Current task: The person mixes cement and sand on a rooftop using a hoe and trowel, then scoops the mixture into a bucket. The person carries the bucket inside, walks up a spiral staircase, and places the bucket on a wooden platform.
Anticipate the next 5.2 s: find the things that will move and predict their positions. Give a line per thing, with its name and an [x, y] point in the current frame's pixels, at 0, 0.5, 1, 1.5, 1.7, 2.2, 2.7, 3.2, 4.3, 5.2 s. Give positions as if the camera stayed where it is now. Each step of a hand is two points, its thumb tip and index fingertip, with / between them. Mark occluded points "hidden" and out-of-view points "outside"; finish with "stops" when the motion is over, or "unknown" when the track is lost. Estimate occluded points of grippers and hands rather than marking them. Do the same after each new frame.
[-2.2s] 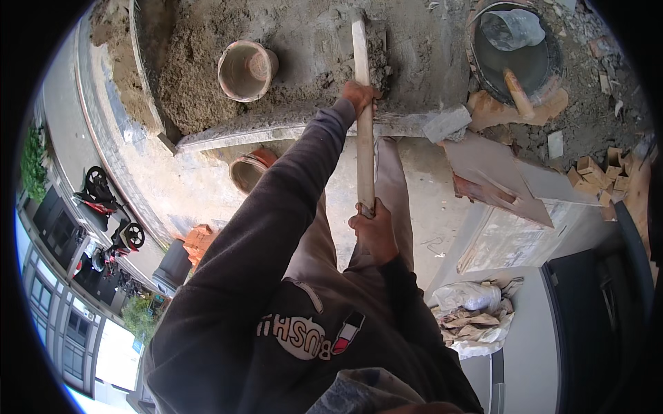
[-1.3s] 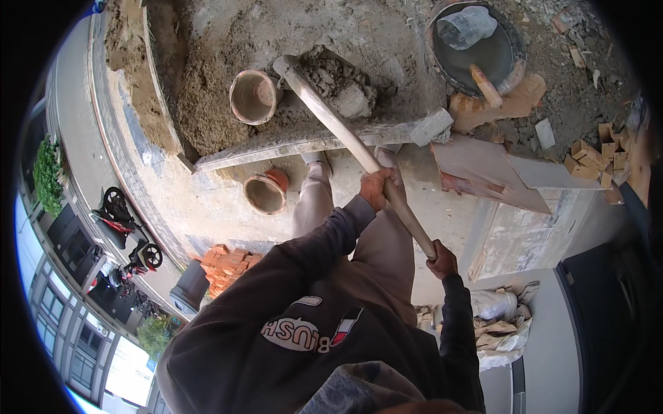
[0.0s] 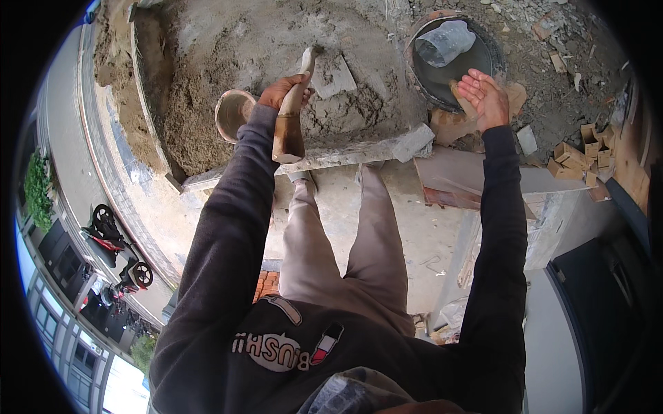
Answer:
wooden-handled hoe: [300, 88] [308, 101] [304, 123] [302, 140] [307, 145] [316, 143] [287, 138] [293, 155] [310, 142] [329, 152]
left hand: [307, 75]/[308, 81] [319, 105]/[313, 98] [313, 158]/[299, 131] [313, 163]/[301, 139] [317, 166]/[306, 142] [333, 161]/[327, 160] [301, 130]/[300, 133] [312, 157]/[310, 159] [330, 140]/[330, 141] [348, 148]/[344, 150]
right hand: [481, 78]/[471, 72] [486, 67]/[479, 66] [362, 76]/[353, 64] [347, 136]/[344, 123] [314, 221]/[323, 196] [329, 250]/[336, 242] [304, 228]/[310, 216] [310, 256]/[317, 249] [408, 247]/[411, 237] [337, 261]/[344, 253]

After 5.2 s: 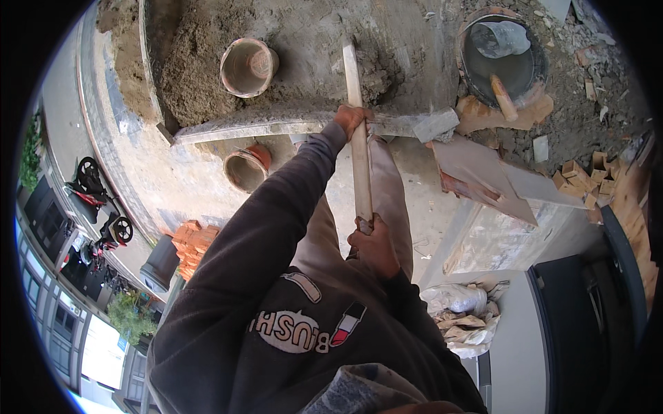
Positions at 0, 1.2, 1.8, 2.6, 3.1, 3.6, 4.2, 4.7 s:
wooden-handled hoe: [356, 114] [368, 114] [364, 66] [387, 124] [378, 132] [266, 144] [249, 117] [251, 125]
left hand: [374, 114]/[369, 115] [390, 123]/[387, 127] [385, 68]/[380, 71] [408, 134]/[402, 137] [406, 110]/[405, 115] [282, 83]/[285, 89] [254, 104]/[257, 105] [267, 115]/[267, 116]
right hand: [352, 234]/[360, 226] [419, 227]/[422, 217] [388, 174]/[393, 161] [373, 232]/[378, 223] [390, 274]/[386, 252] [321, 322]/[319, 289] [365, 188]/[367, 175] [376, 230]/[379, 214]

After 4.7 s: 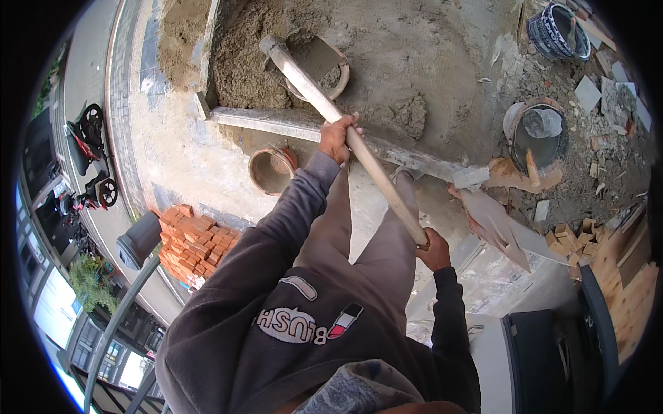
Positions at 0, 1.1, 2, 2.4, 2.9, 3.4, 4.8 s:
wooden-handled hoe: [334, 119] [433, 139] [409, 153] [348, 136] [323, 122] [321, 120] [402, 144]
left hand: [355, 116]/[352, 117] [436, 156]/[431, 154] [418, 119]/[415, 122] [347, 82]/[344, 87] [328, 103]/[327, 105] [331, 104]/[330, 106] [411, 156]/[403, 155]
right hand: [419, 248]/[423, 234] [413, 229]/[415, 224] [421, 288]/[419, 273] [396, 304]/[400, 282] [416, 221]/[419, 210] [422, 229]/[426, 217] [380, 231]/[383, 223]

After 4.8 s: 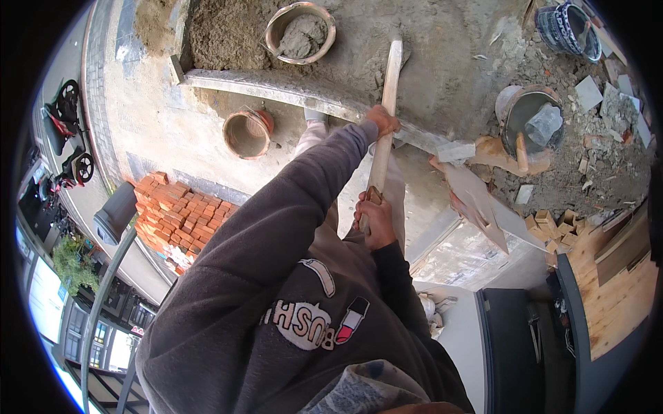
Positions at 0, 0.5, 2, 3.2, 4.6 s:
wooden-handled hoe: [387, 114] [380, 121] [287, 78] [466, 105] [444, 143]
left hand: [396, 127]/[387, 125] [403, 138]/[395, 134] [299, 71]/[293, 71] [469, 144]/[463, 141] [448, 172]/[440, 166]
right hand: [359, 206]/[363, 198] [355, 238]/[358, 225] [405, 196]/[406, 186] [440, 200]/[443, 194] [403, 232]/[406, 227]

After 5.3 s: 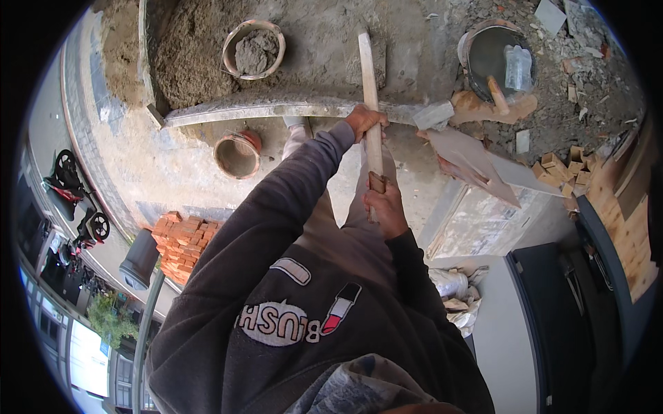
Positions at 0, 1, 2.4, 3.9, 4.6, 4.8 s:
wooden-handled hoe: [371, 106] [382, 88] [312, 119] [252, 107] [246, 88] [246, 92]
left hand: [390, 123]/[385, 122] [400, 109]/[392, 107] [339, 106]/[341, 110] [256, 97]/[253, 96] [247, 73]/[248, 74] [250, 79]/[250, 80]
right hand: [368, 195]/[369, 186] [379, 198]/[376, 180] [325, 257]/[323, 232] [392, 177]/[390, 166] [378, 149]/[376, 137] [383, 156]/[382, 145]

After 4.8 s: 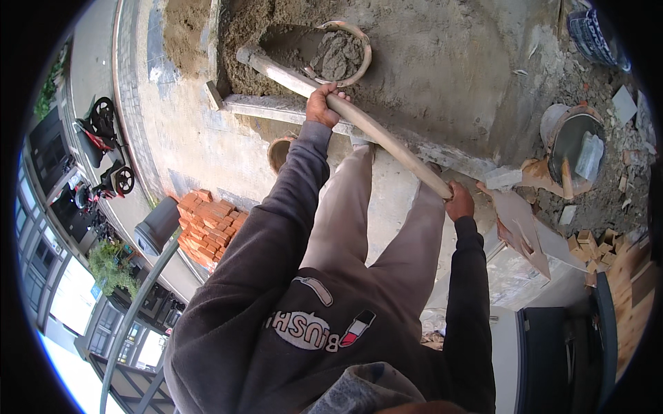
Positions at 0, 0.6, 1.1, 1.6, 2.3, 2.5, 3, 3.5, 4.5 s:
wooden-handled hoe: [326, 98] [416, 112] [486, 120] [471, 92] [459, 82] [457, 79] [458, 80] [461, 77] [464, 79]
cement-stained orange bucket: [339, 54] [339, 54] [339, 54] [339, 54] [339, 54] [339, 54] [339, 54] [339, 54] [315, 82]
left hand: [334, 86]/[333, 86] [428, 107]/[425, 105] [365, 135]/[363, 130] [290, 117]/[286, 113] [307, 85]/[299, 80] [307, 86]/[302, 82] [298, 89]/[296, 84] [298, 70]/[290, 67] [305, 78]/[309, 83]
right hand: [449, 200]/[450, 189] [453, 271]/[460, 260] [509, 223]/[514, 205] [521, 166]/[524, 137] [508, 154]/[521, 134] [508, 151]/[520, 134] [507, 151]/[520, 133] [511, 154]/[524, 137] [517, 145]/[515, 117]

